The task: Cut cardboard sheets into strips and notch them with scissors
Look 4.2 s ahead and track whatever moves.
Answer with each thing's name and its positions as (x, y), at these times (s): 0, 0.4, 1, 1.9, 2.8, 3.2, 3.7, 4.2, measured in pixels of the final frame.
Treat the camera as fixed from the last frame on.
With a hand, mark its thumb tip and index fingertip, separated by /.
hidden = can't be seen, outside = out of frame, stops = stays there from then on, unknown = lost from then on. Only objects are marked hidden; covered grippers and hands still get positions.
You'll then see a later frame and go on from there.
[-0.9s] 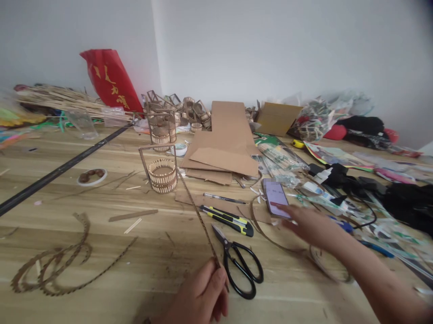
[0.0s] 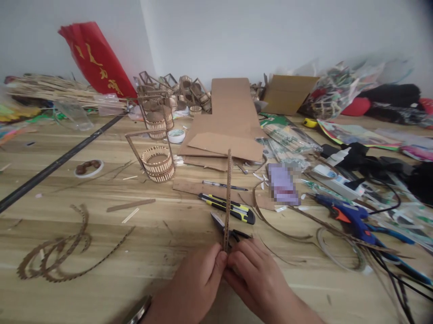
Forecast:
corrugated cardboard strip: (228, 207) (219, 213) (218, 213) (214, 213) (217, 215) (213, 219) (213, 221) (221, 221)
left hand: (222, 251)/(224, 269) (218, 250)/(219, 270) (219, 251)/(215, 278) (220, 251)/(215, 278) (220, 267)/(221, 284) (218, 273)/(224, 290) (230, 273)/(221, 287) (220, 278)/(219, 299)
right hand: (225, 261)/(230, 273) (220, 265)/(219, 265) (224, 266)/(220, 270) (226, 266)/(219, 271) (229, 267)/(226, 275) (234, 266)/(229, 279) (234, 270)/(231, 284) (240, 273)/(236, 286)

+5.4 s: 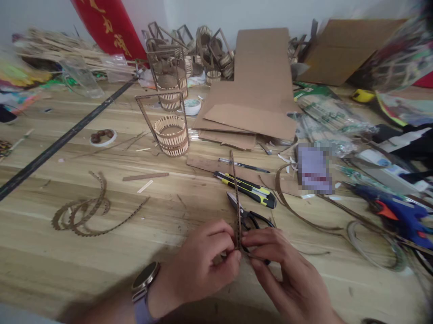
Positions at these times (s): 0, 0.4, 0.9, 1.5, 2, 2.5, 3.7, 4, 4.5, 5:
corrugated cardboard strip: (237, 203) (234, 204) (237, 206) (240, 206) (234, 205) (235, 208) (229, 211) (240, 211) (238, 214) (241, 212)
flat brown paper strip: hidden hidden hidden hidden (262, 266) (278, 255) (281, 261) (284, 269) (289, 253) (299, 280)
left hand: (237, 251)/(231, 264) (238, 252)/(233, 263) (238, 257)/(228, 261) (235, 255)/(228, 268) (239, 254)/(229, 264) (235, 256)/(228, 270) (246, 260)/(229, 261) (236, 255)/(226, 267) (243, 264)/(228, 268) (235, 255)/(229, 269)
right hand: (256, 253)/(252, 261) (256, 255)/(252, 262) (258, 257)/(258, 267) (260, 253)/(258, 255) (247, 259)/(249, 262) (262, 246)/(262, 254) (261, 256)/(254, 256) (255, 255)/(252, 261) (269, 252)/(263, 257) (251, 255)/(252, 260)

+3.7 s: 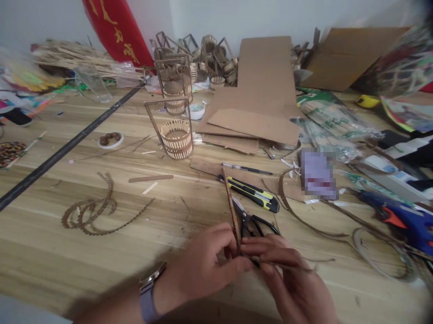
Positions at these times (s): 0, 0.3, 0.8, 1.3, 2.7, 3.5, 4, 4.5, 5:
corrugated cardboard strip: (233, 214) (244, 214) (241, 217) (244, 215) (237, 221) (236, 226) (244, 227) (241, 227) (237, 234)
flat brown paper strip: (284, 265) (288, 273) (292, 256) (302, 285) (325, 282) (336, 285) (326, 257) (333, 302) (343, 270)
left hand: (249, 263)/(232, 264) (239, 258)/(229, 269) (246, 267)/(231, 271) (238, 258)/(232, 271) (248, 264)/(233, 265) (244, 265)/(231, 269) (234, 271)/(223, 277) (236, 263)/(226, 269) (240, 261)/(228, 270)
right hand: (264, 260)/(257, 259) (258, 258)/(255, 264) (272, 255)/(266, 260) (254, 258)/(255, 263) (260, 259)/(258, 259) (263, 258)/(256, 254) (267, 252)/(259, 255) (250, 259)/(250, 265) (262, 259)/(252, 255)

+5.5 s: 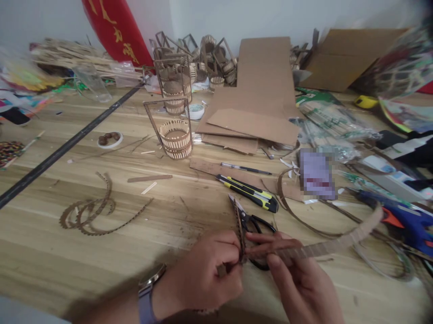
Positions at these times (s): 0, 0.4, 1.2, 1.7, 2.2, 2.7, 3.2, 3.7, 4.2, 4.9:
corrugated cardboard strip: (242, 238) (238, 238) (239, 244) (238, 248) (238, 254) (236, 256) (230, 260) (226, 284) (218, 302) (201, 302)
flat brown paper strip: (328, 247) (344, 272) (342, 304) (353, 278) (319, 261) (347, 285) (343, 287) (348, 284) (338, 275) (348, 287)
left hand: (235, 269)/(223, 276) (235, 258)/(226, 266) (234, 263)/(225, 272) (235, 261)/(225, 264) (234, 266)/(225, 271) (231, 265)/(225, 270) (233, 262)/(226, 266) (237, 258)/(226, 265) (234, 264)/(225, 268) (233, 246)/(240, 255)
right hand: (264, 253)/(253, 255) (252, 265)/(250, 263) (249, 261)/(249, 266) (254, 262)/(251, 257) (260, 259)/(251, 253) (256, 255)/(250, 253) (250, 259)/(254, 269) (258, 261)/(257, 260) (259, 259)/(248, 252) (252, 257)/(247, 256)

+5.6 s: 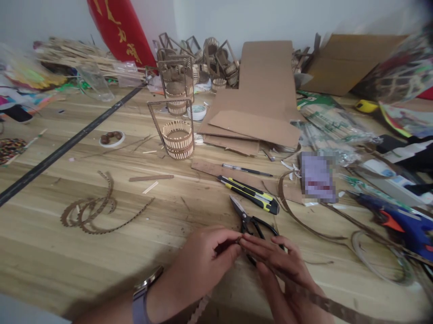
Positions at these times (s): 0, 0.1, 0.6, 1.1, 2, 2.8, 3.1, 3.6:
corrugated cardboard strip: (202, 306) (201, 308) (195, 310) (148, 225) (155, 261) stops
flat brown paper strip: (332, 307) (325, 310) (352, 288) (318, 254) (293, 229) (287, 253) (223, 279) (252, 302)
curved brown paper strip: (293, 217) (293, 217) (293, 217) (293, 217) (293, 217) (263, 242) (208, 251) (216, 252)
long narrow brown paper strip: (371, 232) (371, 232) (371, 232) (371, 232) (371, 232) (371, 232) (394, 227) outside
left hand: (238, 246)/(248, 249) (237, 244)/(247, 249) (233, 244)/(244, 256) (169, 179)/(168, 172) (201, 280)/(218, 271) (271, 260)/(261, 275) (263, 211)/(251, 234) (271, 217)/(263, 233)

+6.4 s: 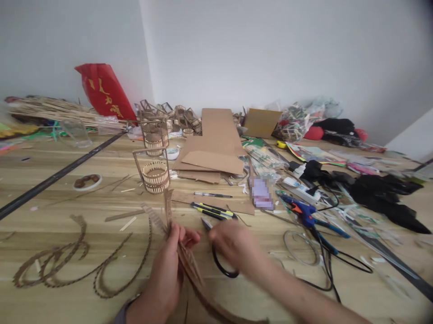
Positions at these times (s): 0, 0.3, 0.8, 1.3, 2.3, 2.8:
flat brown paper strip: (196, 288) (195, 276) (182, 256) (183, 257) (184, 258) (188, 238)
curved brown paper strip: (183, 261) (185, 260) (176, 245) (177, 245) (179, 246) (185, 242)
long narrow brown paper strip: (177, 248) (180, 245) (171, 235) (171, 236) (172, 239) (183, 238)
left hand: (183, 220)/(185, 240) (189, 222)/(186, 243) (184, 221)/(181, 245) (187, 223)/(184, 250) (188, 226)/(184, 251) (193, 230)/(191, 253)
right hand: (212, 228)/(213, 233) (248, 186)/(251, 180) (253, 176)/(255, 171) (258, 178)/(260, 173) (255, 185)/(258, 177) (255, 180)/(256, 174)

